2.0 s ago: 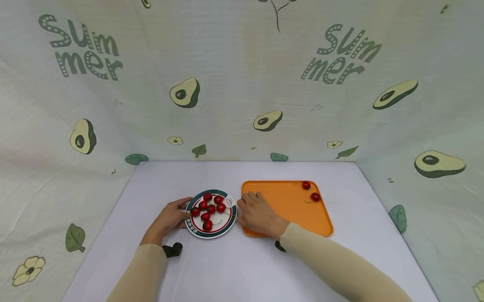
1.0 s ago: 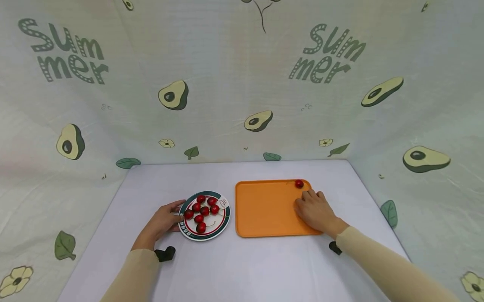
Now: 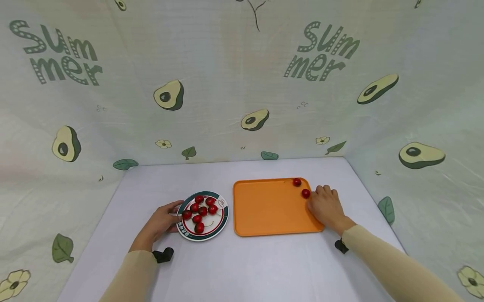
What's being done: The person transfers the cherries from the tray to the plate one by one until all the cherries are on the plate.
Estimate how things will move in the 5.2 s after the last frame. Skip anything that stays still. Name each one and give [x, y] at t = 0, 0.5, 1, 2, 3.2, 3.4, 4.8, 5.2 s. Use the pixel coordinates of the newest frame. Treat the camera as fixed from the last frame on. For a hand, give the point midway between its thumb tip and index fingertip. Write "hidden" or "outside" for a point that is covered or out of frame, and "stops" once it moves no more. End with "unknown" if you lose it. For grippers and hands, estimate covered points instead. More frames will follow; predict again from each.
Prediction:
red cherry with stem: [306, 193] [303, 193] [301, 195] [293, 196] [251, 193] [238, 197] [209, 218] [210, 218]
right hand: [316, 203] [316, 205] [315, 203] [308, 201] [264, 195] [250, 199] [219, 218] [223, 217]

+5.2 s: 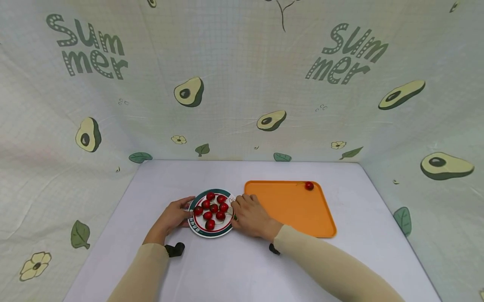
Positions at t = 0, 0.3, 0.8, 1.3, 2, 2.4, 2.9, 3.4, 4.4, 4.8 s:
red cherry with stem: [309, 185] [309, 185] [309, 185] [309, 185] [309, 185] [309, 185] [309, 185] [312, 187] [306, 188] [296, 187]
right hand: [234, 216] [245, 210] [269, 197] [297, 189] [302, 196] [311, 205] [324, 204] [321, 197] [320, 195] [309, 193]

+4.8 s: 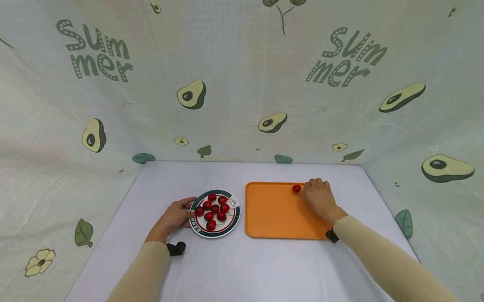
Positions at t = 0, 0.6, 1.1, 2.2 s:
red cherry with stem: [296, 189] [258, 186] [237, 196] [230, 202]
right hand: [309, 195] [271, 191] [247, 201] [242, 206]

